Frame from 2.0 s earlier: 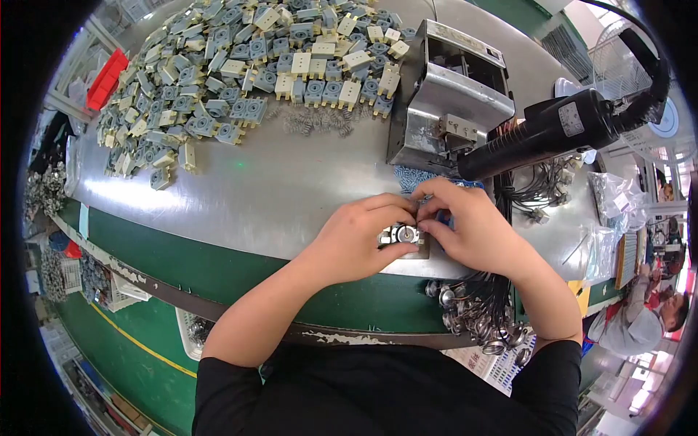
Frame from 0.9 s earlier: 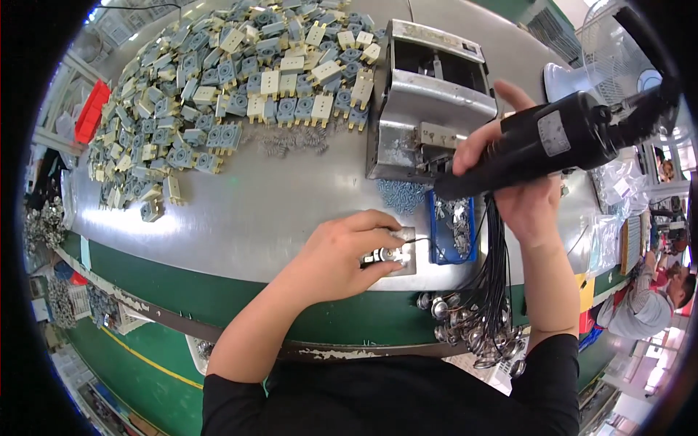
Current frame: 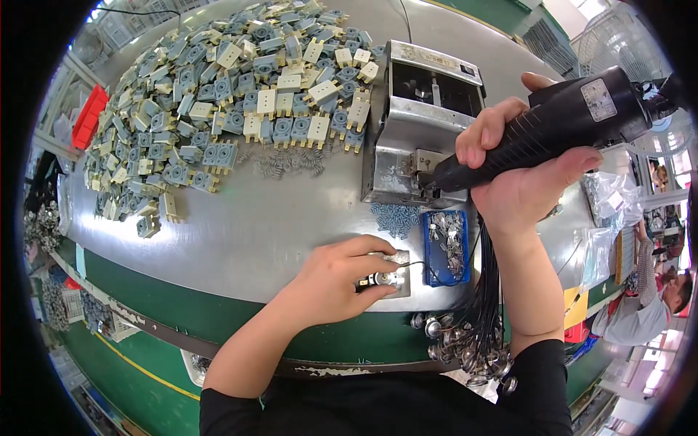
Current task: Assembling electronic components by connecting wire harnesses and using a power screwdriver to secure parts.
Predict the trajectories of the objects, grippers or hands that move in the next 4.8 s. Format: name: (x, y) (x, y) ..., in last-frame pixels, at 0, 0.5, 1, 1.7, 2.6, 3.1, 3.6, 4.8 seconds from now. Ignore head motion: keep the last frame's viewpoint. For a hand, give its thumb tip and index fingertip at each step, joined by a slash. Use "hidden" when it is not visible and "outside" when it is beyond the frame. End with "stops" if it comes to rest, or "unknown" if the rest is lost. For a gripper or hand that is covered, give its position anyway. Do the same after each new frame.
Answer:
black electric screwdriver: (545, 125) (545, 136) (534, 213) (528, 211) (540, 215) (524, 229) (518, 259) (518, 211)
right hand: (617, 172)/(513, 68) (624, 177)/(512, 76) (603, 286)/(491, 124) (595, 279)/(480, 127) (609, 283)/(489, 124) (584, 306)/(461, 145) (547, 359)/(458, 242) (583, 291)/(459, 132)

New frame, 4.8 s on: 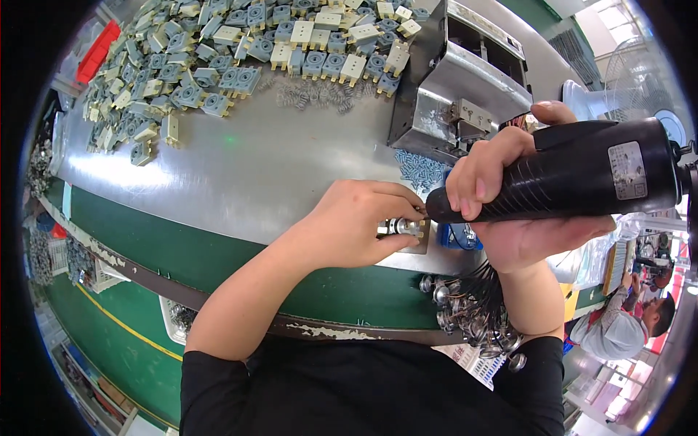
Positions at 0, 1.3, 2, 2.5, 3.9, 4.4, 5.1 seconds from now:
black electric screwdriver: (556, 174) (572, 198) (542, 197) (534, 195) (537, 218) (531, 238) (566, 204)
right hand: (627, 245)/(524, 78) (655, 269)/(566, 73) (619, 280)/(498, 76) (622, 317)/(454, 51) (623, 309)/(458, 97) (485, 339)/(476, 195) (662, 300)/(548, 56)

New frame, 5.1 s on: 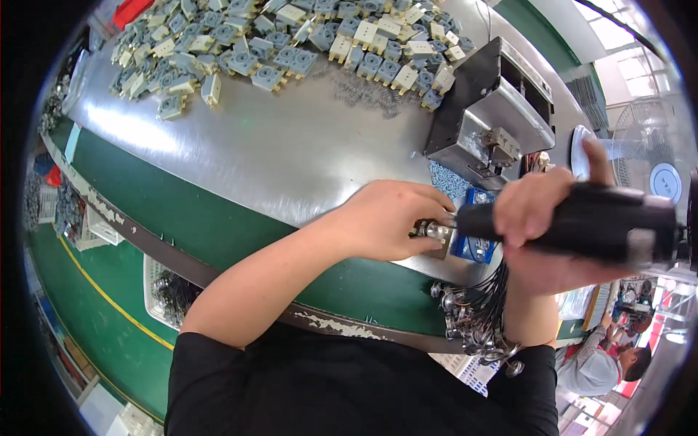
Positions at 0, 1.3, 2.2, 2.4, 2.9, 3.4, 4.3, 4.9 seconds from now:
black electric screwdriver: (573, 223) (573, 160) stops
round metal capsule with black wire: hidden hidden hidden hidden hidden (451, 321) (424, 254) (467, 261)
left hand: (430, 250)/(437, 228) (418, 251)/(428, 227) (434, 302)/(441, 290) (466, 308)/(469, 293) (498, 259)/(494, 242) (489, 301)/(487, 302) (433, 229)/(424, 238) (462, 262)/(474, 252)
right hand: (646, 291)/(581, 113) (441, 253)/(453, 224) (509, 247)/(515, 251) (507, 240)/(513, 246) (505, 246)/(508, 248) (523, 248)/(514, 263) (460, 261)/(458, 251) (490, 261)/(490, 257)

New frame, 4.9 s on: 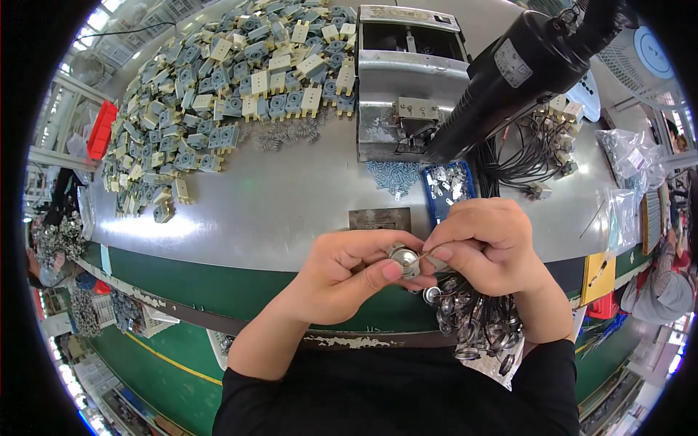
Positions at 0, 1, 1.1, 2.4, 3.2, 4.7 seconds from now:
round metal capsule with black wire: (405, 262) (391, 284) (392, 284) (399, 270) (394, 257) (387, 260)
grey and cream switch block: (211, 162) (211, 162) (211, 162) (211, 162) (211, 162) (379, 242)
left hand: (396, 265)/(421, 246) (401, 322)/(382, 276) (405, 318)/(383, 276) (386, 258)/(408, 267) (355, 239)/(354, 214) (380, 260)/(375, 230)
right hand: (435, 253)/(429, 249) (411, 275)/(416, 270) (412, 273)/(418, 268) (431, 273)/(411, 254) (437, 254)/(418, 213) (457, 240)/(457, 231)

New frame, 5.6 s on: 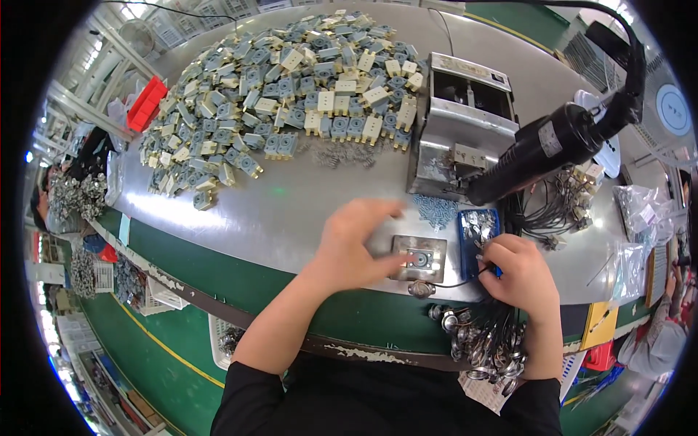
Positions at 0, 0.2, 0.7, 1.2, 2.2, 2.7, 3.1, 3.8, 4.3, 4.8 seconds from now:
round metal capsule with black wire: (421, 289) (416, 282) (425, 281) (429, 235) (426, 224) (432, 225) (438, 215) (429, 230) (424, 224) (425, 230)
small metal spring: hidden hidden (364, 182) (401, 222) (396, 215) (397, 223) (396, 232) (405, 220) (380, 213) (393, 218)
left hand: (403, 242)/(399, 221) (363, 181)/(356, 161) (373, 186)/(368, 179) (394, 219)/(397, 218) (393, 225)/(382, 208) (393, 231)/(381, 216) (394, 234)/(384, 221) (397, 223)/(387, 209) (383, 224)/(367, 207) (391, 228)/(375, 214)
right hand: (487, 272)/(491, 263) (486, 270)/(480, 262) (486, 272)/(473, 259) (453, 244)/(437, 227) (413, 230)/(413, 217) (422, 225)/(418, 219) (418, 213)/(426, 216) (422, 228)/(413, 214) (423, 220)/(411, 201) (414, 230)/(406, 216)

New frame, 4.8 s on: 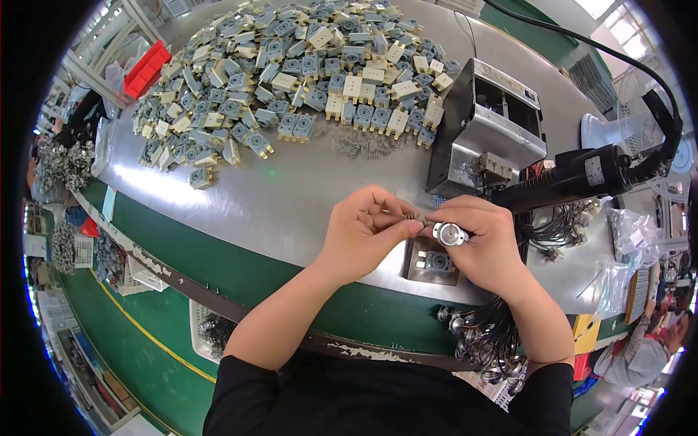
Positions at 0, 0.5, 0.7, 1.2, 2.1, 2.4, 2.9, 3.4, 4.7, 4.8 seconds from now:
round metal capsule with black wire: (449, 233) (438, 228) (434, 226) (496, 276) (446, 253) (440, 259) stops
grey and cream switch block: (436, 261) (436, 261) (436, 261) (436, 261) (436, 261) (425, 258) (417, 259) (417, 261) (423, 259) (422, 258)
small metal spring: (416, 217) (400, 206) hidden hidden hidden hidden hidden hidden hidden hidden
left hand: (412, 227)/(398, 211) (400, 211)/(393, 204) (382, 195)/(385, 179) (417, 237)/(429, 227) (439, 259)/(443, 228) (439, 272)/(445, 244) (433, 273)/(441, 250) stops
right hand: (437, 232)/(432, 217) (434, 227)/(435, 216) (432, 228)/(438, 220) (511, 289)/(506, 282) (471, 267)/(463, 253) (465, 265)/(458, 254) (463, 271)/(455, 259) (468, 264)/(457, 254) (459, 255)/(456, 239) (458, 256)/(454, 239)

